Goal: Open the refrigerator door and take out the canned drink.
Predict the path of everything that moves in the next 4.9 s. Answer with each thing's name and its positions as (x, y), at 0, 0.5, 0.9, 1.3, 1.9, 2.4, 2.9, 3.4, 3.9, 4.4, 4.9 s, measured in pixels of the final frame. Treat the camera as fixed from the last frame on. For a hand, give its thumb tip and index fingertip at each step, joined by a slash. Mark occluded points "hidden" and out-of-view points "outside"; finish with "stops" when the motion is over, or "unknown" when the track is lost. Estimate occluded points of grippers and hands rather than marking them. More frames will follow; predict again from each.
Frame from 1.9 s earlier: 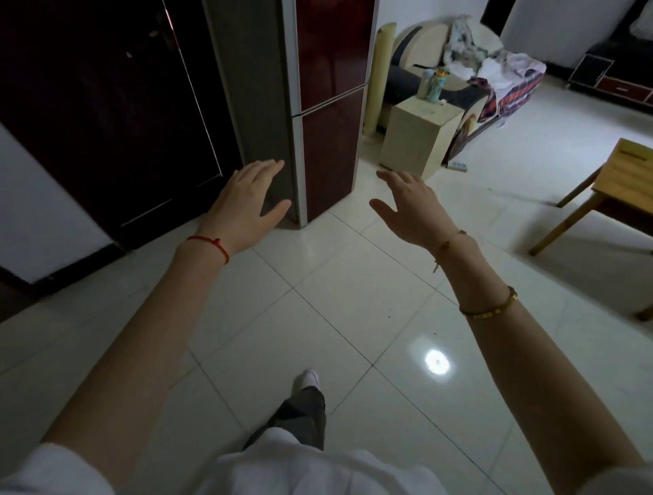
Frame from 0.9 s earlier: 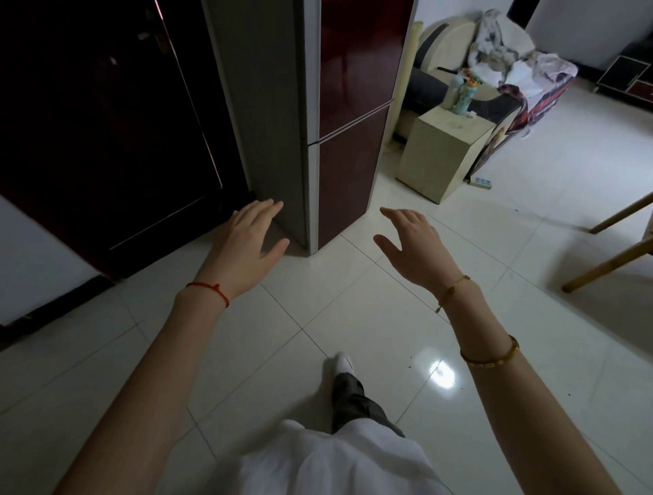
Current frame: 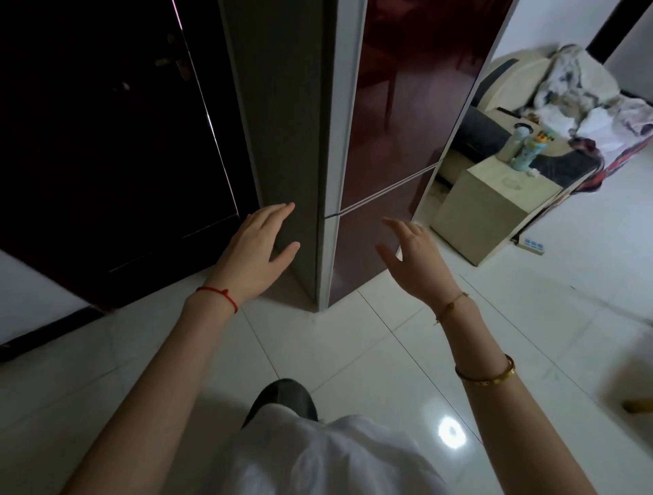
dark red upper refrigerator door: (410, 87) (410, 87) (410, 87) (425, 82) (432, 76) (479, 96) (524, 118) (558, 113) (554, 103) (541, 81) (549, 57)
left hand: (298, 241)/(292, 199) (310, 160)/(302, 121) (329, 137)/(320, 93) (333, 126)/(327, 96) (338, 130)/(346, 107) (398, 141)/(414, 127) (426, 128)/(445, 95) (474, 135)/(499, 90) (572, 134)/(603, 91) (637, 134)/outside outside
right hand: (379, 244)/(386, 218) (356, 190)/(366, 173) (348, 170)/(364, 156) (343, 156)/(364, 142) (339, 144)/(369, 128) (404, 158)/(429, 147) (461, 173)/(489, 160) (531, 190)/(550, 173) (625, 192)/(620, 185) outside outside

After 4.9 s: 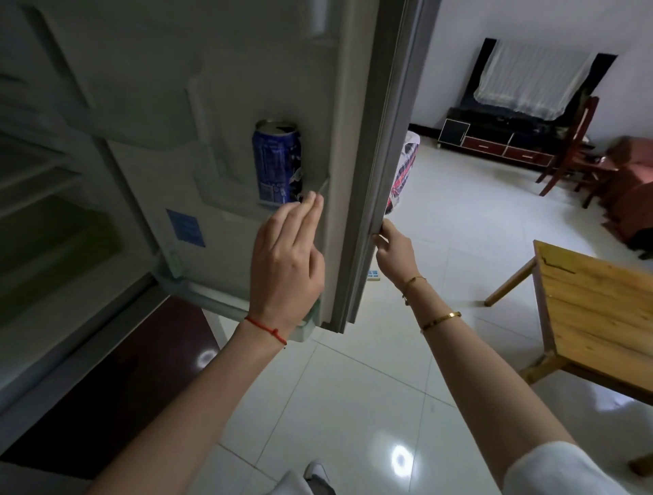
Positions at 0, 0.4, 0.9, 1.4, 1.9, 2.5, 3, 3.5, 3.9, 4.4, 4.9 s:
dark red upper refrigerator door: (250, 138) (250, 126) (234, 117) (220, 105) (216, 99) (202, 70) (217, 82) (234, 110) (235, 136) (209, 155) (123, 179)
blue Pepsi can: (278, 162) (278, 162) (278, 162) (278, 162) (230, 153) (208, 132) (222, 155) (226, 207) (223, 245) (186, 298) (106, 378)
left hand: (306, 242)/(313, 195) (333, 208)/(341, 170) (350, 180)/(353, 145) (344, 128)/(301, 99) (339, 120)/(305, 108) (355, 91)/(308, 82) (374, 120)/(345, 98) (397, 179)/(360, 156) (398, 239)/(352, 214) (359, 320)/(332, 303) (281, 430)/(173, 425)
right hand: (378, 239)/(369, 229) (381, 210)/(371, 204) (378, 186)/(370, 183) (373, 172)/(364, 169) (370, 166)/(367, 170) (370, 168)/(361, 164) (375, 179)/(371, 181) (390, 195)/(381, 198) (397, 198)/(388, 170) (363, 248)/(362, 203) (264, 327)/(258, 255)

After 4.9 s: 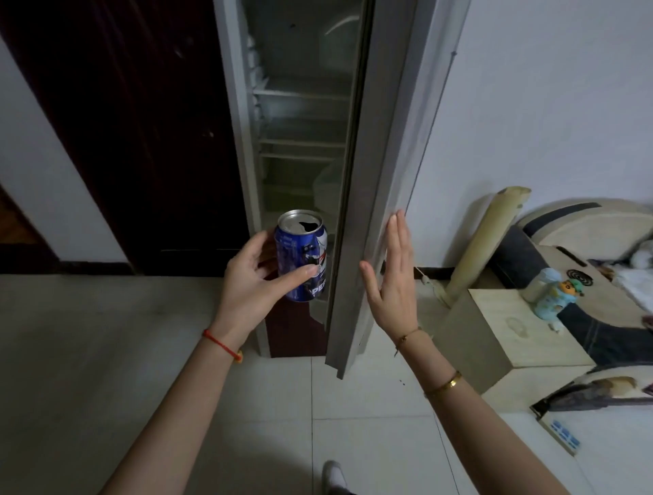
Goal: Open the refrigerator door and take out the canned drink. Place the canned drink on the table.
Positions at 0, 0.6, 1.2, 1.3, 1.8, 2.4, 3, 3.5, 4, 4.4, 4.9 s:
dark red upper refrigerator door: (388, 163) (358, 130) (329, 115) (329, 116) (351, 128) (337, 178) (337, 178) (337, 178) hidden hidden hidden
blue Pepsi can: (301, 255) (225, 224) (208, 190) (207, 186) (212, 167) (229, 175) (274, 229) (324, 331) outside outside hidden
left hand: (316, 273)/(292, 228) (232, 230)/(213, 200) (216, 191)/(197, 168) (215, 186)/(196, 165) (214, 167)/(202, 143) (221, 177)/(221, 154) (256, 231)/(271, 208) (300, 337)/(330, 305) outside outside unknown
right hand: (363, 257)/(393, 218) (272, 208)/(283, 173) (251, 171)/(251, 144) (251, 168)/(252, 141) (248, 156)/(251, 131) (251, 170)/(263, 159) (274, 249)/(264, 247) (313, 363)/(302, 347) outside outside unknown

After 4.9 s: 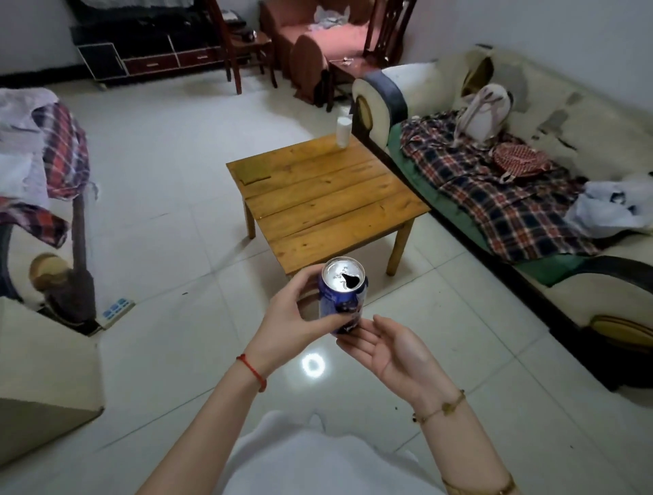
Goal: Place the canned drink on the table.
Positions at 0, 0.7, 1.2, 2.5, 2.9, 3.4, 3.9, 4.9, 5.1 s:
blue Pepsi can: (342, 294) (433, 161) (435, 129) (359, 139) (355, 158) (357, 164) stops
left hand: (352, 318)/(335, 269) (446, 170)/(426, 148) (447, 137)/(427, 119) (368, 143)/(354, 136) (363, 161)/(350, 155) (364, 167)/(351, 160) (364, 169)/(349, 162) (360, 148)/(346, 140) (356, 148)/(340, 141)
right hand: (367, 321)/(341, 327) (443, 191)/(424, 197) (444, 151)/(429, 160) (371, 146)/(365, 153) (367, 168)/(361, 174) (368, 173)/(362, 179) (368, 173)/(363, 177) (380, 133)/(370, 128) (372, 128)/(361, 123)

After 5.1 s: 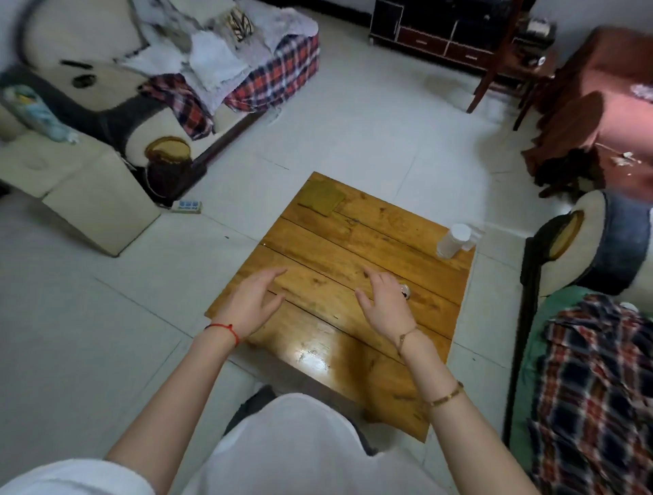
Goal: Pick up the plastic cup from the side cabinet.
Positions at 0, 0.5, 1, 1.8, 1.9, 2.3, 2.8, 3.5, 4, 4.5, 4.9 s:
left hand: (285, 292)/(286, 265) (116, 297)/(115, 273) outside outside outside outside outside outside outside outside outside
right hand: (356, 288)/(366, 265) (212, 266)/(221, 242) (35, 249)/(47, 228) outside outside outside outside outside outside outside outside/(8, 139)

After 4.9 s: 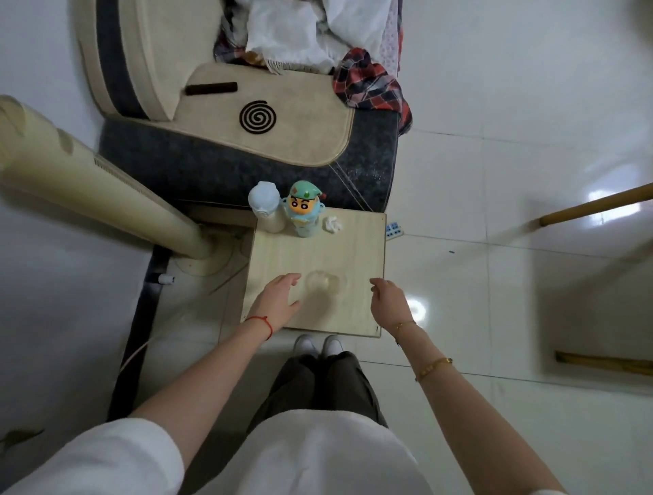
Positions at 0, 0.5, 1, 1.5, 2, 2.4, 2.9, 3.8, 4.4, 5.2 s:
clear plastic cup: (321, 283) (330, 284) (334, 278) (335, 264) (348, 267) (386, 290) (540, 355) outside outside outside
left hand: (300, 301)/(299, 274) (330, 299)/(321, 268) (340, 289)/(330, 267) (345, 284)/(331, 248) (356, 299)/(346, 251) (399, 331)/(396, 278) (579, 418)/(584, 358) outside outside outside
right hand: (379, 293)/(372, 282) (359, 289)/(350, 284) (348, 282)/(342, 285) (360, 274)/(350, 278) (381, 286)/(364, 287) (420, 320)/(402, 316) (588, 414)/(559, 396) outside outside outside

